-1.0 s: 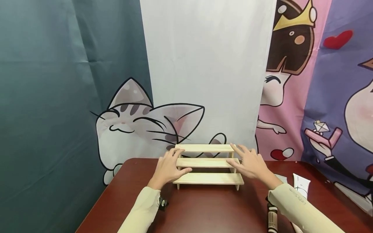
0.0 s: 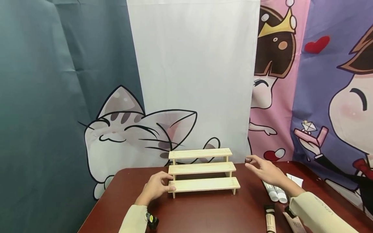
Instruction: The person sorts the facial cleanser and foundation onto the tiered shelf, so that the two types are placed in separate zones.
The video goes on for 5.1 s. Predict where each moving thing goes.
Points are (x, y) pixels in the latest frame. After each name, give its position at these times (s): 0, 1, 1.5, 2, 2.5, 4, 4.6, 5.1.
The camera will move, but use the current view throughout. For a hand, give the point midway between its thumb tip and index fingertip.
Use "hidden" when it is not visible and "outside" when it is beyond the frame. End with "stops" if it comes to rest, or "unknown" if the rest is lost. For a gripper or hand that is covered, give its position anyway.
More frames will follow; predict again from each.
gray cleanser tube with white cap: (270, 190) (270, 190) (270, 190) (270, 190) (266, 185) (262, 184) (257, 177) (252, 171)
right hand: (245, 162) (256, 170) (262, 175) (263, 177) (268, 181) (265, 189) (261, 181) (256, 173)

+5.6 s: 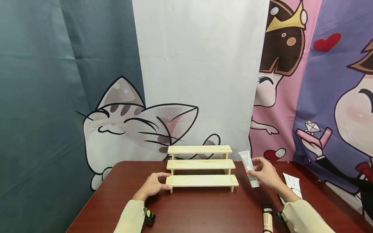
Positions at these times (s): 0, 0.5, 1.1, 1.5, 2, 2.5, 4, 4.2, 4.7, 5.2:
gray cleanser tube with white cap: (249, 169) (244, 166) (230, 159) (222, 155) (210, 151) (202, 146) (187, 138) (185, 137) (183, 136) (181, 136)
right hand: (249, 167) (245, 163) (231, 157) (222, 153) (210, 149) (203, 144) (187, 138) (186, 136) (184, 135) (182, 135)

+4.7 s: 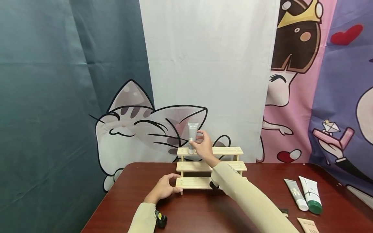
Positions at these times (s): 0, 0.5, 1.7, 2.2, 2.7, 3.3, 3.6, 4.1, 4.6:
right hand: (193, 137) (190, 136) (189, 137) (189, 139) (192, 141) (202, 142) (205, 144) (216, 150) (230, 155)

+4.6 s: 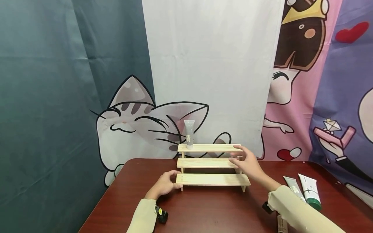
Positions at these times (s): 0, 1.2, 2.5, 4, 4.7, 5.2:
right hand: (231, 153) (261, 156) (290, 165) (295, 182) (295, 187) (292, 189)

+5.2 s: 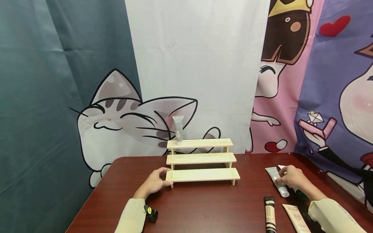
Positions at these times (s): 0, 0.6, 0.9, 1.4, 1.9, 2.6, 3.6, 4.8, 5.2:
gray cleanser tube with white cap: (277, 181) (274, 181) (273, 179) (270, 168) (264, 167) (255, 163) (246, 157) (239, 152) (235, 150)
right hand: (279, 180) (274, 179) (273, 176) (270, 167) (264, 165) (255, 160) (248, 155) (240, 149) (236, 148)

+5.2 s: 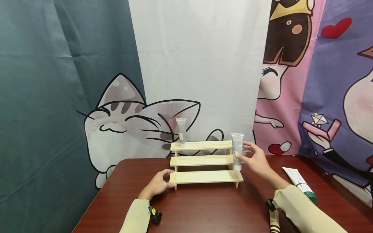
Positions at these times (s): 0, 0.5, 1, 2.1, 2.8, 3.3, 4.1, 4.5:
gray cleanser tube with white cap: (237, 151) (233, 150) (229, 148) (220, 143) (215, 141) (212, 138) (207, 135) (206, 134)
right hand: (239, 150) (235, 148) (230, 146) (222, 142) (217, 139) (213, 136) (208, 133) (206, 132)

